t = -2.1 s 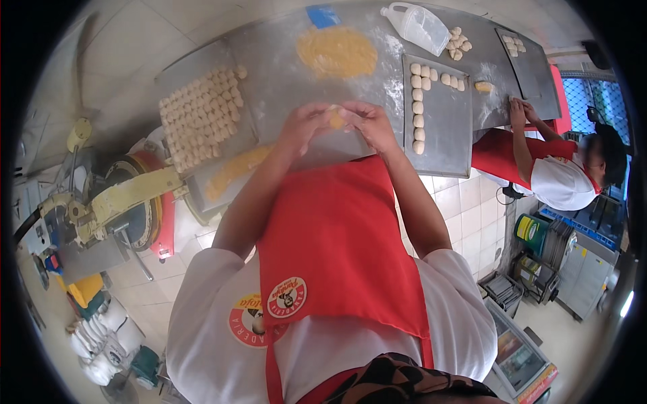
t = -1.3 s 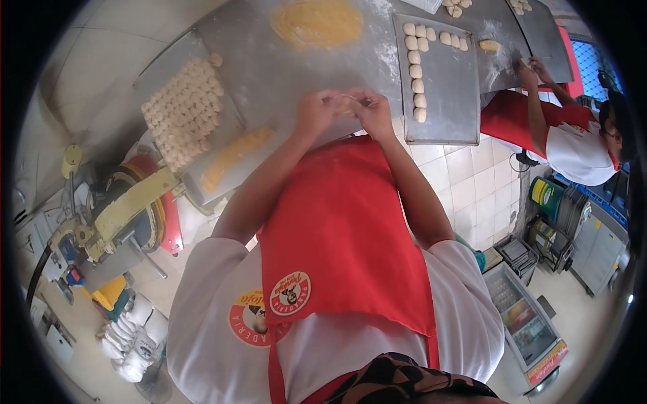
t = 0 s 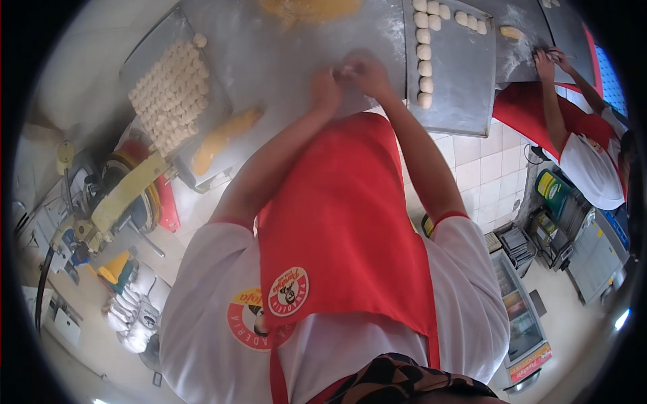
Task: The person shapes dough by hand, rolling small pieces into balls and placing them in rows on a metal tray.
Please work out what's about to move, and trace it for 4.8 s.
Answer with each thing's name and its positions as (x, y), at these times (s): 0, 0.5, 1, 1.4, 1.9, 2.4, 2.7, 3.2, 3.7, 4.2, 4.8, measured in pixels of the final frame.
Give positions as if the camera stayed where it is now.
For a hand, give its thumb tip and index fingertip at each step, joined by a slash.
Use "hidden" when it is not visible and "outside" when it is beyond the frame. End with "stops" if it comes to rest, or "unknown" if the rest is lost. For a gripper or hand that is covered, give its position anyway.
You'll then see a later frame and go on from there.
pale dough ball: (348, 72) (352, 75) (346, 88) (379, 73) (448, 28) stops
pale dough ball: hidden hidden hidden hidden hidden hidden hidden hidden hidden (195, 124) (263, 85)
small piece of yellow filling: hidden hidden hidden hidden hidden hidden hidden (253, 114) (272, 98) (269, 104) hidden
left hand: (345, 78)/(339, 70) (332, 91)/(331, 79) (338, 88)/(338, 75) (370, 66)/(369, 56) (435, 52)/(437, 30) (401, 57)/(401, 38) (271, 116)/(259, 101) (253, 123)/(247, 112) (249, 120)/(240, 114) (202, 120)/(201, 118) (239, 88)/(249, 84)
right hand: (343, 73)/(350, 66) (341, 57)/(349, 41) (348, 92)/(350, 77) (381, 75)/(387, 67) (442, 28)/(453, 30) (443, 27)/(448, 29) (422, 29)/(422, 28) (254, 121)/(258, 105) (260, 89)/(262, 87) (260, 103)/(260, 98) (273, 81)/(275, 77)

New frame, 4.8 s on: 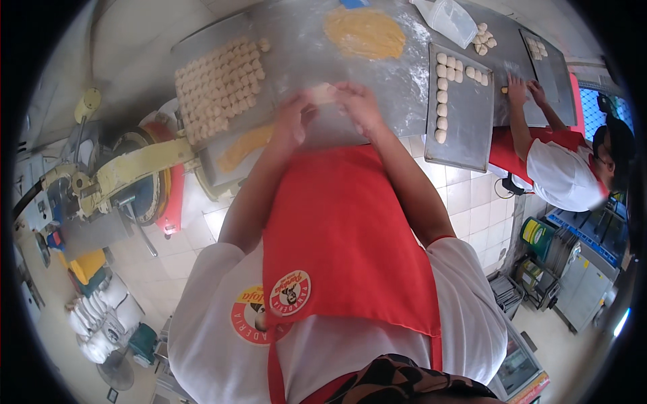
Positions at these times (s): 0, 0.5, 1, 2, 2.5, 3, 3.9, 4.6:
pale dough ball: (322, 94) (338, 95) (360, 91) (372, 116) (367, 109) (373, 113) (387, 118) (444, 87)
left hand: (303, 91)/(309, 91) (335, 96)/(335, 92) (354, 94)/(354, 87) (372, 116)/(372, 108) (367, 113)/(364, 108) (351, 120)/(347, 117) (384, 116)/(385, 107) (436, 106)/(439, 85)
right hand: (333, 92)/(333, 90) (341, 98)/(341, 83) (361, 90)/(363, 86) (377, 118)/(376, 113) (369, 109)/(370, 105) (355, 96)/(361, 82) (382, 123)/(389, 114) (442, 87)/(448, 87)

